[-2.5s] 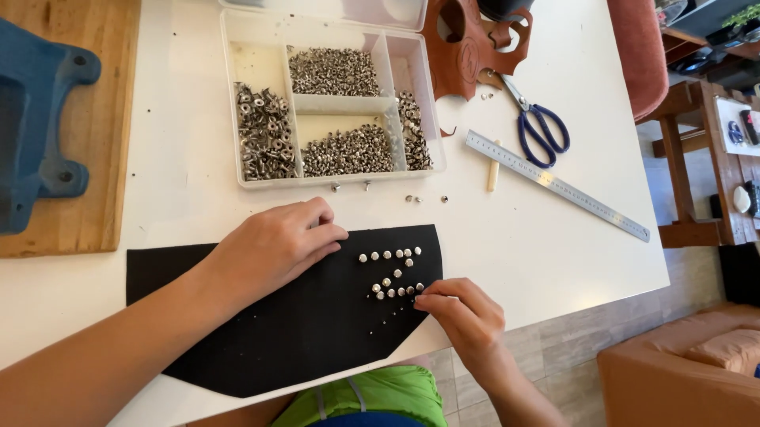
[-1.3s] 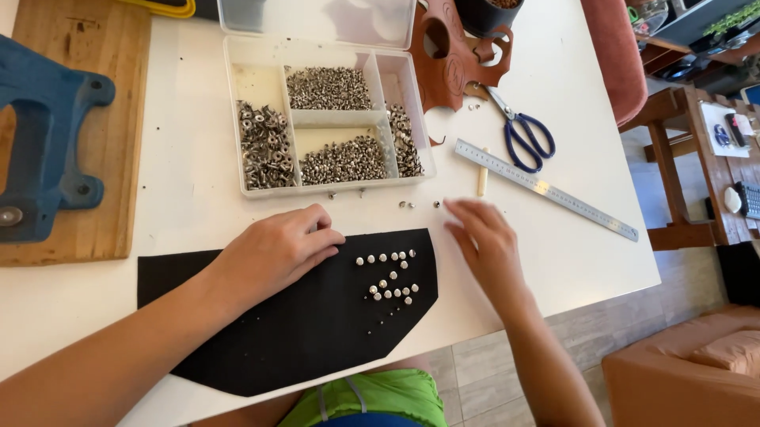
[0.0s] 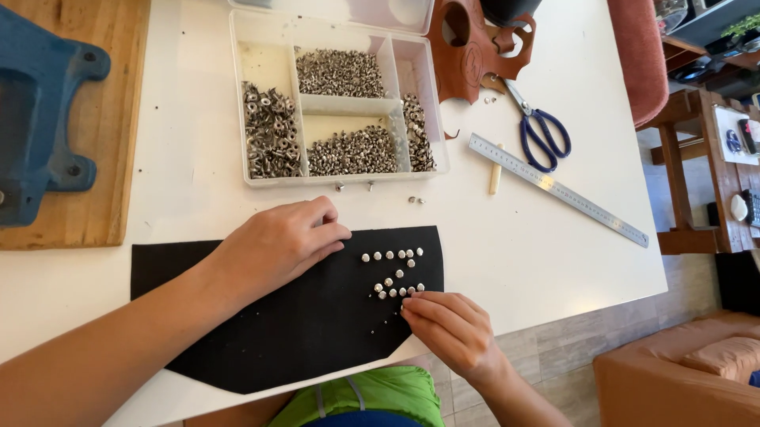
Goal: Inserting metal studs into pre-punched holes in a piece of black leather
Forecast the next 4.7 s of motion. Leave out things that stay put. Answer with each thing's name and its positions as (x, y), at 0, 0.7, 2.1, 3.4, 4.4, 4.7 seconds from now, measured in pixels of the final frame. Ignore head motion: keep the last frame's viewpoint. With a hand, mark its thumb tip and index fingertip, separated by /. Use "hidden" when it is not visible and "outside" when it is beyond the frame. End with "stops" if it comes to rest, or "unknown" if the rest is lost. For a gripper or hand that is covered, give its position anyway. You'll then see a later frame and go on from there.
silver stud cap: (420, 200) (420, 200) (391, 321) stops
silver stud cap: (412, 199) (412, 199) (412, 199) (412, 199) (388, 321) (387, 322)
right hand: (405, 316)/(407, 317) (412, 335)/(402, 316) (395, 320)/(397, 316) (431, 207)/(431, 191) (388, 327)/(391, 324) (385, 332)/(387, 329)

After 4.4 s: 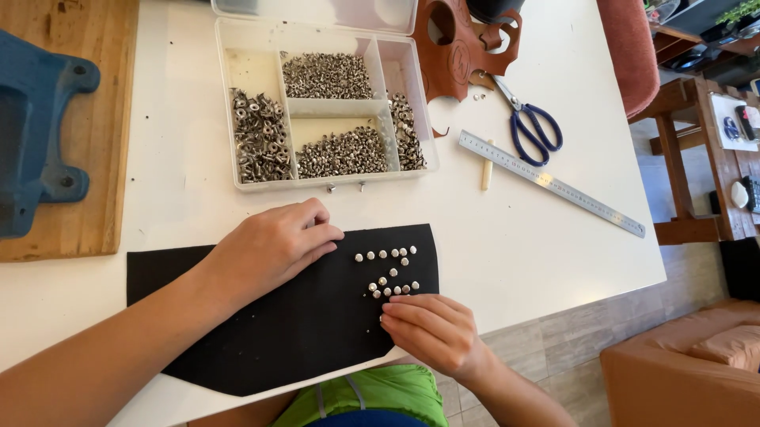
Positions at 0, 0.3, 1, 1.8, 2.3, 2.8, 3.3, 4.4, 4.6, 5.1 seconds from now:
right hand: (382, 323)/(384, 320) (379, 329)/(381, 325) (452, 190)/(452, 181) (498, 100)/(496, 96) (408, 159)/(406, 149) (409, 148)/(413, 147) (436, 223)/(431, 217) (436, 217)/(428, 218) (434, 215)/(431, 215) (371, 332)/(375, 331)

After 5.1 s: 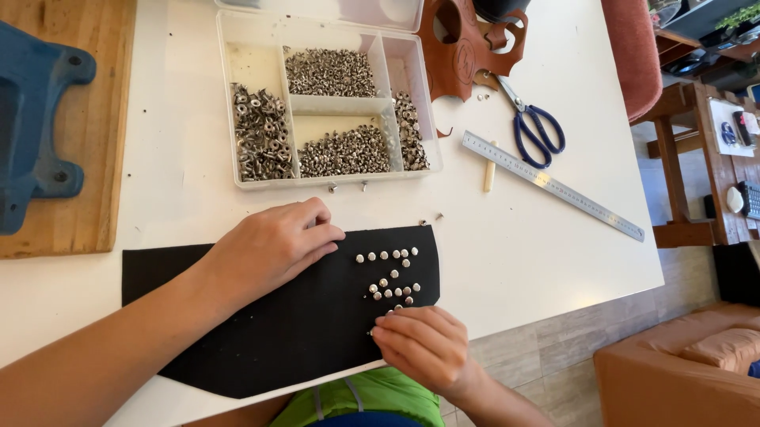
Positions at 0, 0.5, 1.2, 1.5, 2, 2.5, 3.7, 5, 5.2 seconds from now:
black leather piece: (287, 308) (287, 308) (287, 308) (287, 308) (287, 308) (287, 308) (287, 308) (328, 287) (325, 289)
left hand: (333, 245)/(331, 237) (332, 245)/(331, 237) (334, 243)/(324, 240) (336, 243)/(326, 238) (334, 246)/(322, 242) (335, 244)/(319, 244) (334, 245)/(333, 240) (226, 259)/(227, 249) (224, 262)/(222, 253)
right hand: (372, 335)/(376, 333) (365, 340)/(374, 343) (430, 214)/(427, 214) (331, 188)/(331, 193) (422, 207)/(416, 204) (429, 216)/(427, 218) (384, 315)/(364, 304) (474, 263)/(485, 252) (466, 257)/(477, 228)

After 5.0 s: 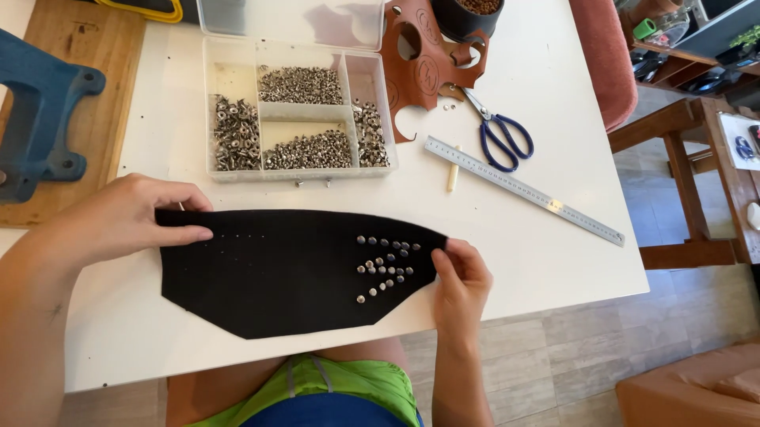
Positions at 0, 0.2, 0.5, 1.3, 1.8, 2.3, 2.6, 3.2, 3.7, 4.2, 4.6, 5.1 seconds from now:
black leather piece: (299, 270) (296, 272) (299, 269) (305, 262) (311, 249) (309, 257) (305, 265) (297, 272) (305, 268) (306, 267) (294, 271) (354, 276)
left hand: (205, 237)/(208, 230) (204, 240)/(204, 233) (203, 239)/(206, 233) (206, 234)/(213, 221) (192, 217)/(195, 208) (205, 205)/(212, 197) (207, 213)/(213, 210) (207, 221)/(205, 221) (202, 218)/(203, 216) (205, 217)/(206, 215) (201, 218)/(201, 220) (203, 238)/(205, 233)
right hand: (438, 255)/(448, 244) (428, 247)/(438, 221) (417, 252)/(445, 212) (437, 244)/(451, 221) (458, 254)/(478, 237) (447, 260)/(465, 232) (437, 259)/(454, 227) (410, 271)/(438, 223) (430, 273)/(456, 233) (434, 266)/(449, 233) (432, 264)/(445, 231) (504, 310)/(509, 309)

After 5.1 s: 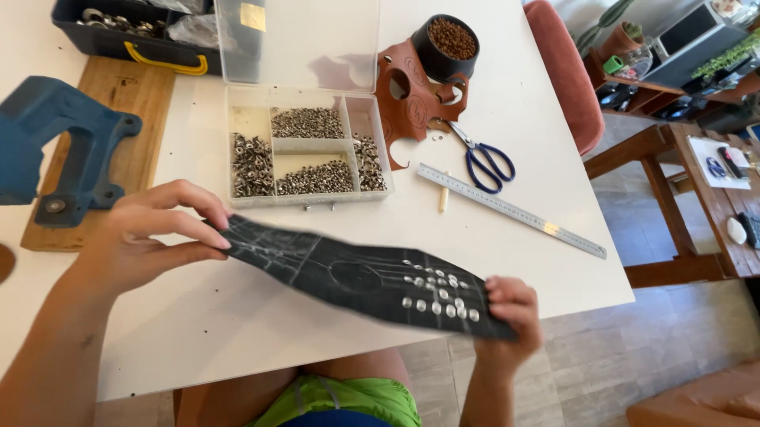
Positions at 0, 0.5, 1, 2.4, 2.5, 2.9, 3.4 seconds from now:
black leather piece: (354, 280) (295, 302) (280, 267) (273, 290) stops
left hand: (222, 252)/(225, 246) (327, 196)/(337, 204) (323, 287)/(333, 232) (331, 322)/(332, 259) (332, 323)/(336, 260) (280, 240)/(281, 230) (291, 194)/(271, 186)
right hand: (489, 312)/(494, 311) (230, 394)/(209, 380) (314, 304)/(307, 294) (266, 180)/(257, 176) (263, 178)/(257, 174) (268, 171)/(261, 167) (330, 207)/(322, 201)

